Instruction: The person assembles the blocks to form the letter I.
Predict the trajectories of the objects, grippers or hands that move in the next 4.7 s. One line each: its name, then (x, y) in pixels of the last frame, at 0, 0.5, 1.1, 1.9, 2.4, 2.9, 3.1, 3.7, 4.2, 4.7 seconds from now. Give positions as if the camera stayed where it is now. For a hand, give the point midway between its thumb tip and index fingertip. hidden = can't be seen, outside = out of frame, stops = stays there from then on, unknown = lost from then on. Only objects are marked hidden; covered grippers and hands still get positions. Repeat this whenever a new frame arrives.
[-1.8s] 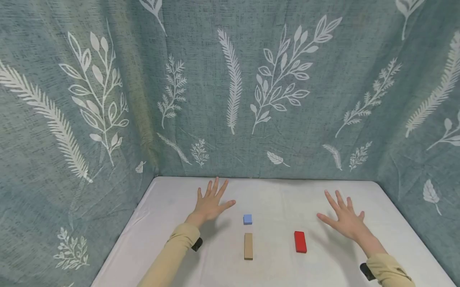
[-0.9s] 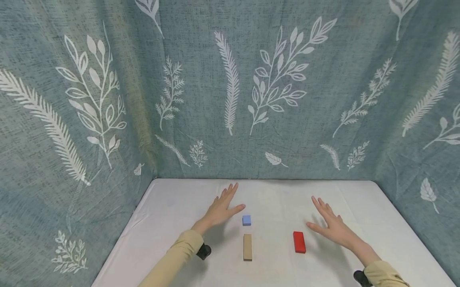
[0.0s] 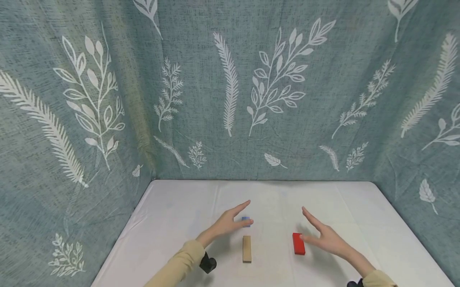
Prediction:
left hand: (242, 208) (242, 223) (239, 236) (238, 242) stops
right hand: (290, 218) (289, 226) (288, 232) (288, 237) stops

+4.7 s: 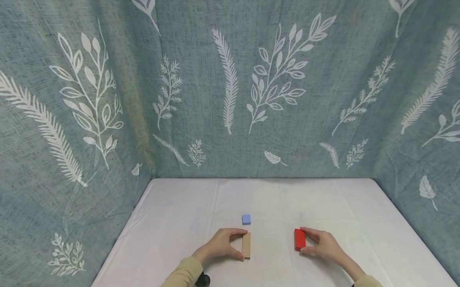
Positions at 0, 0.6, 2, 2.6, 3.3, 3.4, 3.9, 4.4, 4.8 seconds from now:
red rectangular block: (300, 239) (297, 236) (286, 241) (282, 246) (282, 252) stops
right hand: (289, 236) (286, 234) (276, 236) (272, 242) (271, 248) (271, 249) stops

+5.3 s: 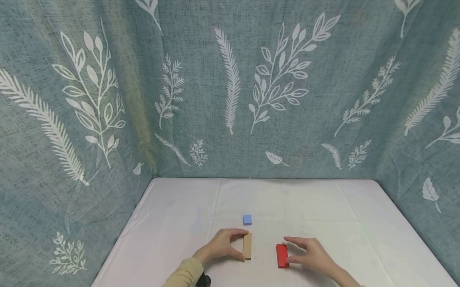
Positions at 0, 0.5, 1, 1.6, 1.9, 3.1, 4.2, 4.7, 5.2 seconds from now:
long plain wooden block: (247, 246) (247, 246) (247, 246) (247, 246) (247, 246) (247, 246) (247, 246) (245, 235) (247, 229)
left hand: (238, 241) (238, 242) (238, 242) (238, 241) (238, 241) (238, 242) (237, 242) (236, 230) (238, 224)

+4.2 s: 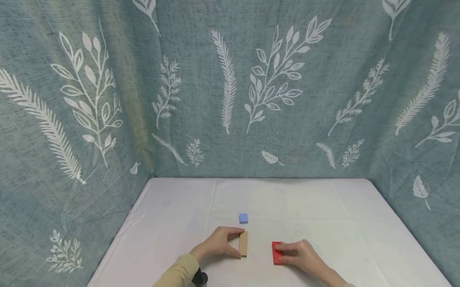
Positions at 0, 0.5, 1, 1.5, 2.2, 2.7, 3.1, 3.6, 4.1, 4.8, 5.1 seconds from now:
long plain wooden block: (243, 244) (242, 233) (243, 227) (250, 223) (262, 225) (265, 223) (269, 222) (275, 220) (276, 219) (276, 224) (276, 227)
left hand: (234, 240) (233, 229) (234, 222) (240, 220) (252, 221) (255, 220) (259, 219) (264, 216) (266, 216) (266, 221) (266, 224)

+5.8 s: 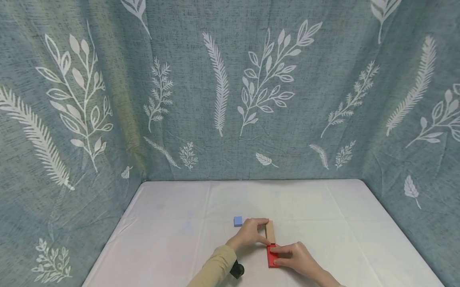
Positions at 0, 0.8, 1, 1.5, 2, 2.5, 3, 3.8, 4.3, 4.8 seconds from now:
right hand: (261, 252) (261, 252) (261, 252) (261, 253) (261, 253) (260, 253) (261, 251) (261, 242) stops

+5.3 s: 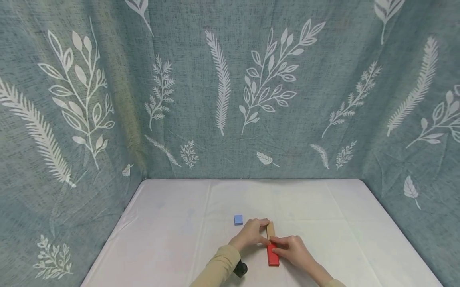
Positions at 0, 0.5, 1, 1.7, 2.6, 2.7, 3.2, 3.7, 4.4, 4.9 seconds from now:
left hand: (260, 230) (260, 226) (252, 217) (237, 205) (229, 216) (229, 217) (228, 217) (228, 218) (228, 218) (227, 213)

